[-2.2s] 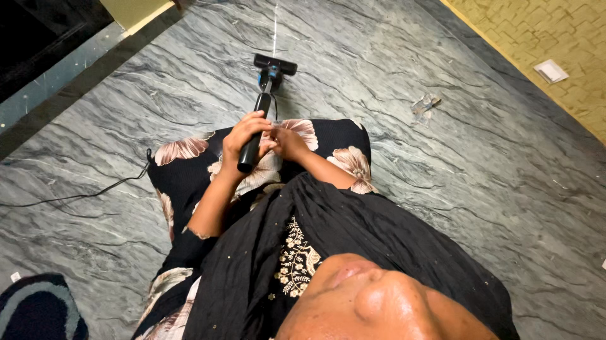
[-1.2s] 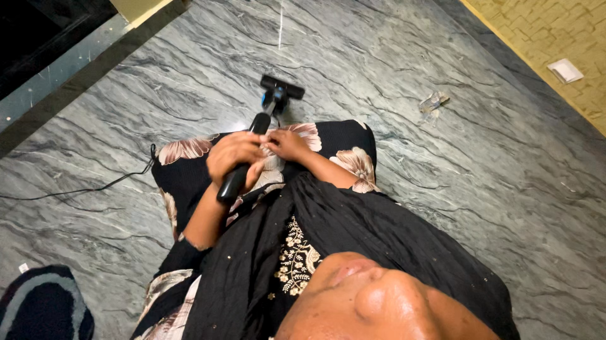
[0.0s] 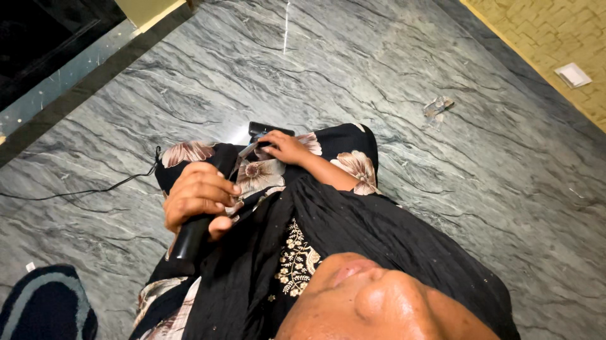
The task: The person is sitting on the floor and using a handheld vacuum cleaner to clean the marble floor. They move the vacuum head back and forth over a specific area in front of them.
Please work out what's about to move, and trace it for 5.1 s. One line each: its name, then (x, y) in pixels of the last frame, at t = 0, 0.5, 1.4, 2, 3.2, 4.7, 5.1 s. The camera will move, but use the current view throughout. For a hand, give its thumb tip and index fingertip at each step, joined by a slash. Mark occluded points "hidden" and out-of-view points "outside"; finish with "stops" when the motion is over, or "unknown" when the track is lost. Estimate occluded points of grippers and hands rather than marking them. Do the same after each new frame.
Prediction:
black and blue stick vacuum cleaner: (227, 161) (261, 110) (253, 160) (277, 110) (241, 150) (269, 150) (285, 125)
left hand: (232, 223)/(216, 204) (274, 145)/(268, 143) (269, 220)/(253, 207) (287, 157)/(282, 144) (243, 188)/(234, 191) (272, 193)/(261, 191) (290, 167)/(283, 156)
right hand: (265, 151)/(259, 139) (271, 153)/(266, 133) (266, 154)/(258, 141) (279, 136)/(287, 105) (265, 159)/(260, 126) (265, 136)/(270, 135) (286, 119)/(284, 103)

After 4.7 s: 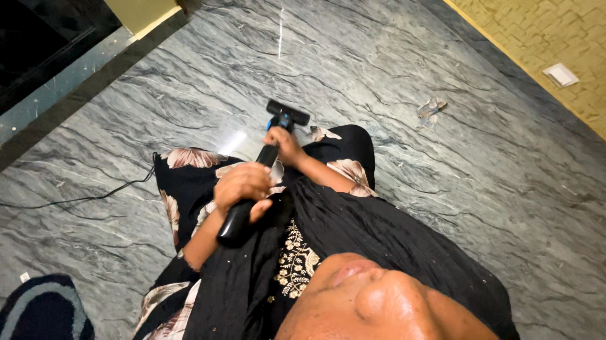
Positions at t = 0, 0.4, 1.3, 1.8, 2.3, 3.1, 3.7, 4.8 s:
black and blue stick vacuum cleaner: (269, 154) (285, 129) (248, 156) (278, 123) (262, 161) (285, 130) (249, 167) (251, 107)
left hand: (273, 196)/(263, 195) (290, 171)/(284, 160) (255, 206)/(243, 200) (281, 163)/(276, 150) (255, 208)/(246, 196) (289, 162)/(281, 158) (242, 206)/(232, 203) (256, 129)/(251, 129)
right hand: (265, 140)/(270, 140) (285, 123)/(283, 108) (263, 146)/(259, 137) (284, 124)/(284, 100) (263, 152)/(263, 146) (275, 125)/(279, 107) (254, 161)/(251, 155) (267, 138)/(274, 107)

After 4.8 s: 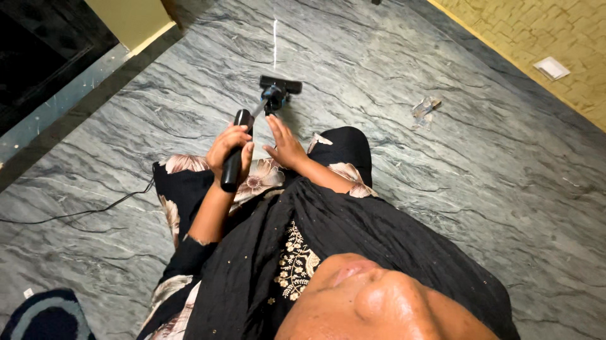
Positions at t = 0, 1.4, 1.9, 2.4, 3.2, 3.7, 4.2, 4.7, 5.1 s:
black and blue stick vacuum cleaner: (244, 119) (269, 125) (210, 183) (234, 148) (228, 152) (229, 170) (262, 120) (243, 127) (225, 165)
left hand: (249, 140)/(245, 140) (274, 155)/(267, 148) (178, 235)/(172, 219) (225, 177)/(221, 181) (240, 191)/(228, 180) (228, 211)/(218, 214) (268, 151)/(261, 145) (250, 156)/(237, 152) (226, 196)/(213, 197)
right hand: (264, 147)/(269, 117) (269, 153)/(274, 119) (247, 185)/(237, 178) (257, 157)/(254, 136) (249, 160)/(248, 135) (248, 161)/(247, 153) (267, 139)/(275, 110) (258, 149)/(262, 121) (251, 163)/(247, 154)

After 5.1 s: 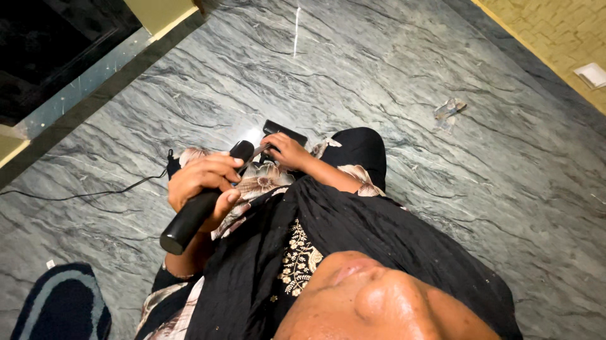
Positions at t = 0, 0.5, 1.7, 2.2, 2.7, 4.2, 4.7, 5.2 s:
black and blue stick vacuum cleaner: (241, 154) (274, 124) (256, 160) (260, 104) (241, 124) (250, 132) (237, 154) (271, 100)
left hand: (241, 187)/(228, 186) (275, 157)/(266, 155) (253, 204)/(244, 198) (268, 130)/(264, 126) (244, 153)/(237, 147) (243, 166)/(231, 163) (206, 191)/(201, 188) (275, 124)/(265, 122)
right hand: (267, 152)/(263, 143) (280, 135)/(289, 104) (268, 150)/(263, 142) (279, 137)/(277, 112) (275, 139)/(279, 112) (274, 141)/(276, 116) (268, 150)/(264, 133) (277, 139)/(282, 110)

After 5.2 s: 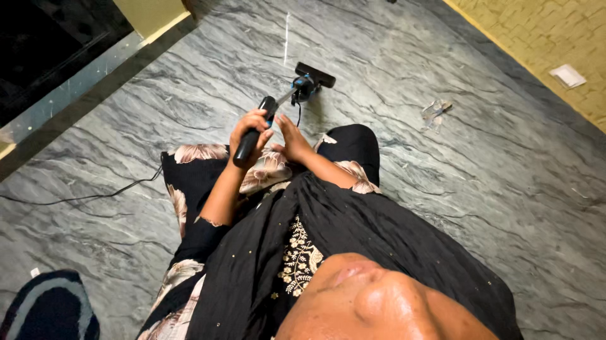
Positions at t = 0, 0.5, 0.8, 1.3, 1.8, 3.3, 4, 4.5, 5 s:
black and blue stick vacuum cleaner: (269, 108) (244, 142) (224, 185) (248, 149) (262, 118) (273, 120) (225, 161) (269, 137) (262, 152)
left hand: (272, 130)/(263, 129) (238, 176)/(225, 172) (200, 234)/(191, 227) (238, 180)/(228, 181) (264, 139)/(255, 141) (278, 138)/(267, 142) (205, 191)/(197, 189) (266, 158)/(257, 158) (265, 188)/(252, 180)
right hand: (273, 146)/(278, 117) (263, 153)/(267, 137) (255, 176)/(250, 162) (268, 146)/(270, 126) (274, 149)/(283, 117) (279, 141)/(289, 116) (265, 155)/(265, 150) (288, 130)/(292, 117) (275, 148)/(277, 145)

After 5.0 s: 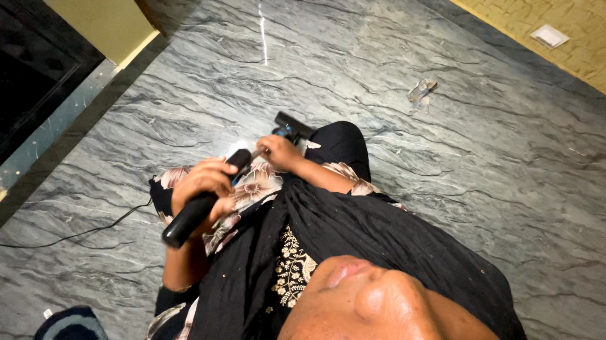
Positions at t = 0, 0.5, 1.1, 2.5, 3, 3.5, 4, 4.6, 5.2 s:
black and blue stick vacuum cleaner: (240, 161) (221, 178) (255, 140) (271, 139) (269, 147) (252, 177) (278, 147) (262, 168) (232, 163)
left hand: (238, 201)/(224, 194) (193, 234)/(189, 218) (255, 167)/(245, 168) (270, 171)/(258, 167) (269, 189)/(259, 177) (244, 223)/(232, 220) (276, 181)/(274, 167) (257, 212)/(246, 189) (218, 206)/(195, 192)
right hand: (257, 153)/(259, 149) (243, 167)/(244, 163) (273, 127)/(272, 115) (272, 123)/(275, 117) (268, 136)/(268, 133) (243, 163)/(245, 162) (266, 127)/(269, 120) (252, 157)/(259, 155) (247, 152)/(247, 146)

